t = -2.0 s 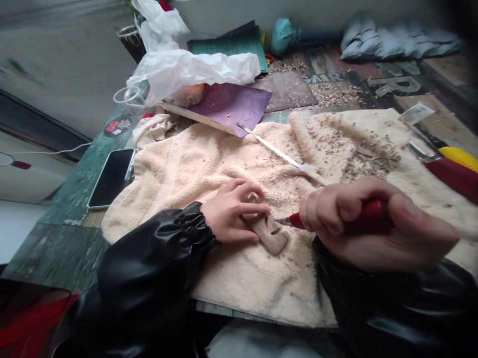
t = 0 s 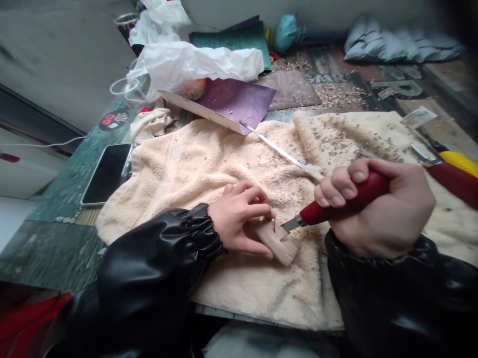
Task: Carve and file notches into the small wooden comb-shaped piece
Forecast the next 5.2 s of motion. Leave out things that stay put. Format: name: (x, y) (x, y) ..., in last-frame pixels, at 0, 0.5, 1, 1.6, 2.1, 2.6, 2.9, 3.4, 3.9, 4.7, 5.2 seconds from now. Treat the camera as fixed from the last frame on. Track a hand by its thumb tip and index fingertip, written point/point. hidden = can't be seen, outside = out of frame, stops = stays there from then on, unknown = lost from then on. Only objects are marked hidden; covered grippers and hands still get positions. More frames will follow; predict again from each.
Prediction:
small notched wooden piece: (275, 241) (269, 241) (272, 242) (259, 190) (261, 195) (276, 210) (274, 212) (278, 207) (267, 195) (255, 183) (228, 163)
red-handled carving knife with short angled blade: (336, 202) (329, 202) (332, 203) (429, 185) (424, 188) (420, 191) (418, 193) (353, 192) (351, 213) (319, 219) (325, 164)
left hand: (273, 258)/(269, 222) (266, 260)/(271, 220) (272, 252)/(277, 225) (261, 224)/(252, 164) (261, 224)/(253, 167) (274, 233)/(272, 182) (267, 233)/(272, 192) (264, 214)/(272, 190) (260, 204)/(257, 194) (252, 196)/(250, 190) (244, 184)/(238, 166)
right hand: (378, 155)/(367, 182) (352, 152)/(357, 177) (355, 155)/(357, 183) (365, 189)/(362, 196) (276, 231)/(268, 234) unknown

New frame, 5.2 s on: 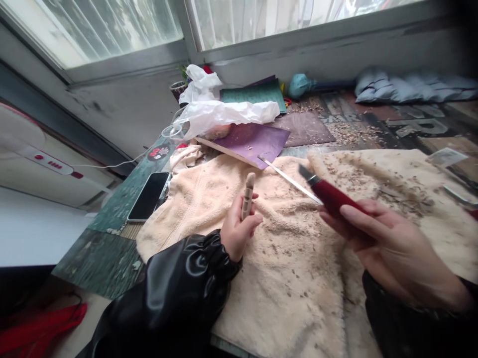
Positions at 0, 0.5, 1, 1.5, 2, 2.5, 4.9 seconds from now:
small notched wooden piece: (248, 196) (254, 200) (254, 206) (262, 211) (266, 212) (267, 214) (260, 211)
red-handled carving knife with short angled blade: (338, 204) (318, 215) (307, 232) (299, 240) (302, 246) (299, 243) (407, 218)
red-handled carving tool with long thin blade: (471, 208) (471, 208) (471, 208) (471, 208) (471, 208) (471, 208) (299, 237)
left hand: (262, 216)/(256, 198) (263, 220)/(259, 201) (271, 215)/(264, 200) (285, 230)/(271, 210) (283, 230)/(269, 215) (282, 227)/(268, 220) (280, 228)/(271, 206)
right hand: (341, 208)/(343, 206) (322, 220)/(303, 221) (300, 241)/(296, 230) (294, 247)/(286, 232) (293, 250)/(295, 262) (287, 244)/(298, 258) (289, 239)/(297, 250)

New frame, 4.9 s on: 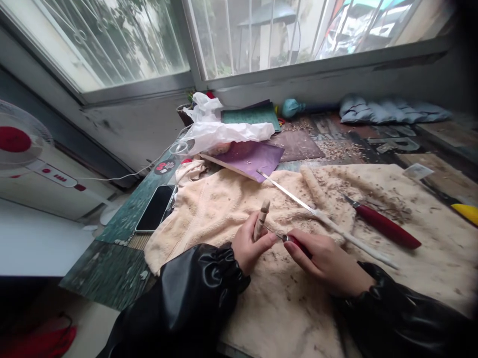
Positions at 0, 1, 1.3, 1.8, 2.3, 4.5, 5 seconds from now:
small notched wooden piece: (261, 220) (269, 226) stops
left hand: (278, 235)/(270, 216) (285, 238)/(274, 234) (283, 237)/(273, 233) (281, 235)/(272, 234) (286, 240)/(274, 235) (282, 237)/(273, 249) (282, 235)/(273, 245)

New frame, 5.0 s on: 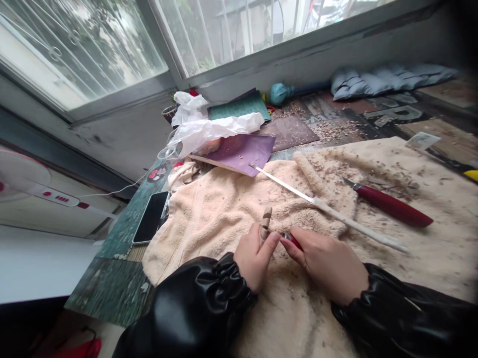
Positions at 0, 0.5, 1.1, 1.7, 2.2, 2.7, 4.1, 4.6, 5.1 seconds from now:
red-handled carving tool with long thin blade: (293, 240) (299, 236) (299, 234) (297, 233) (294, 233) (301, 238) (297, 235) (297, 236) (308, 234)
right hand: (282, 240)/(299, 250) (286, 241)/(297, 240) (292, 241)/(291, 231) (290, 240)/(291, 234) (287, 237)/(298, 245) (290, 238)/(297, 250) (289, 237)/(301, 245) (289, 237)/(297, 252) (299, 238)/(297, 233)

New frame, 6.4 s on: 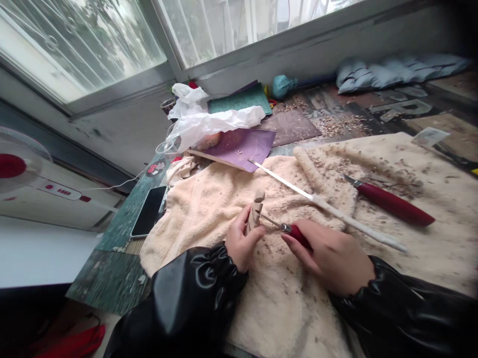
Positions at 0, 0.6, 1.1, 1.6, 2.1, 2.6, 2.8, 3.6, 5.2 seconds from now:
small notched wooden piece: (255, 213) (263, 218) (264, 218) (259, 214) (262, 220) (264, 220) (264, 219) (262, 217) hidden
left hand: (264, 227)/(262, 206) (265, 232)/(271, 225) (267, 232)/(275, 221) (264, 231)/(267, 211) (267, 240)/(270, 225) (264, 241)/(267, 235) (265, 239)/(267, 233) (266, 235)/(261, 213) unknown
right hand: (285, 237)/(298, 242) (286, 238)/(300, 247) (283, 234)/(296, 241) (284, 243)/(291, 247) (285, 242)/(304, 260) (284, 235)/(303, 252) (283, 236)/(299, 245) (287, 239)/(309, 254) (282, 234)/(302, 245)

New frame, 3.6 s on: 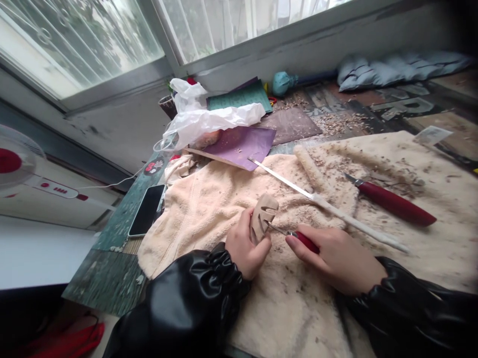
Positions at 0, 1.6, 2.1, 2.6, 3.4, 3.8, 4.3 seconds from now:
small notched wooden piece: (262, 217) hidden hidden (261, 214) (255, 206) stops
red-handled carving tool with long thin blade: (303, 241) (299, 235) (302, 237) (297, 231) (301, 221) (294, 226) (292, 229)
right hand: (287, 239)/(309, 254) (283, 234)/(303, 245) (286, 234)/(306, 249) (285, 229)/(304, 238) (295, 228)/(288, 212) (290, 233)/(285, 221) (287, 233)/(288, 229)

